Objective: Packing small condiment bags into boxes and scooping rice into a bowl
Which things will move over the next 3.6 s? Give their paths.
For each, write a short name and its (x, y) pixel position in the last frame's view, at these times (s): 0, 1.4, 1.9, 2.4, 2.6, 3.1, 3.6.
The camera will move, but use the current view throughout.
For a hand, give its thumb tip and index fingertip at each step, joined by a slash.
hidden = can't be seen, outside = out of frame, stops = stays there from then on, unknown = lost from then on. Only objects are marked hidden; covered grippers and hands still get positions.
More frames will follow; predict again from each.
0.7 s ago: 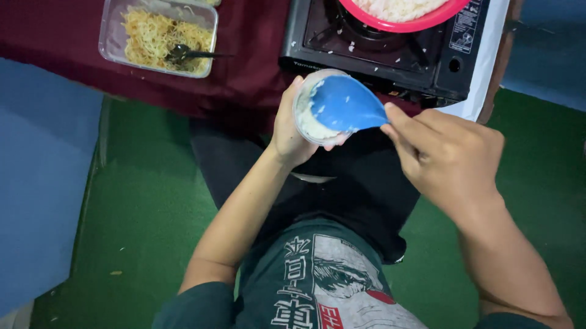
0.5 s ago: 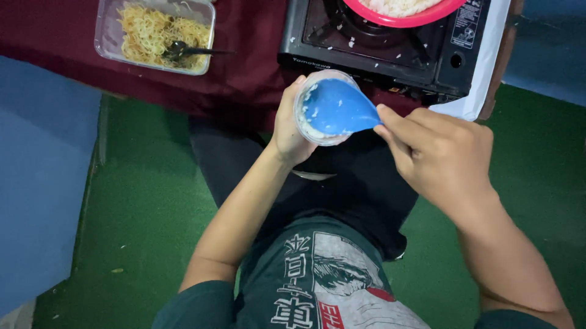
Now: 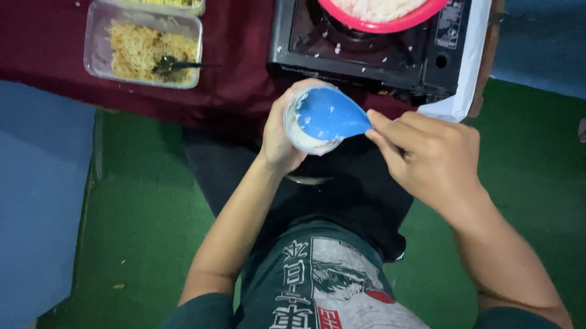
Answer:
small clear plastic cup of rice: (314, 118) (284, 5) (281, 5) outside (281, 8) (296, 65) (306, 84)
blue plastic rice paddle: (337, 115) outside outside outside outside (334, 15) (337, 67)
left hand: (291, 92)/(325, 88) outside outside outside outside (252, 39)/(314, 32) (264, 55)/(327, 50)
right hand: (372, 129)/(369, 120) outside outside outside (385, 4)/outside (400, 43)/(384, 34) (391, 87)/(380, 85)

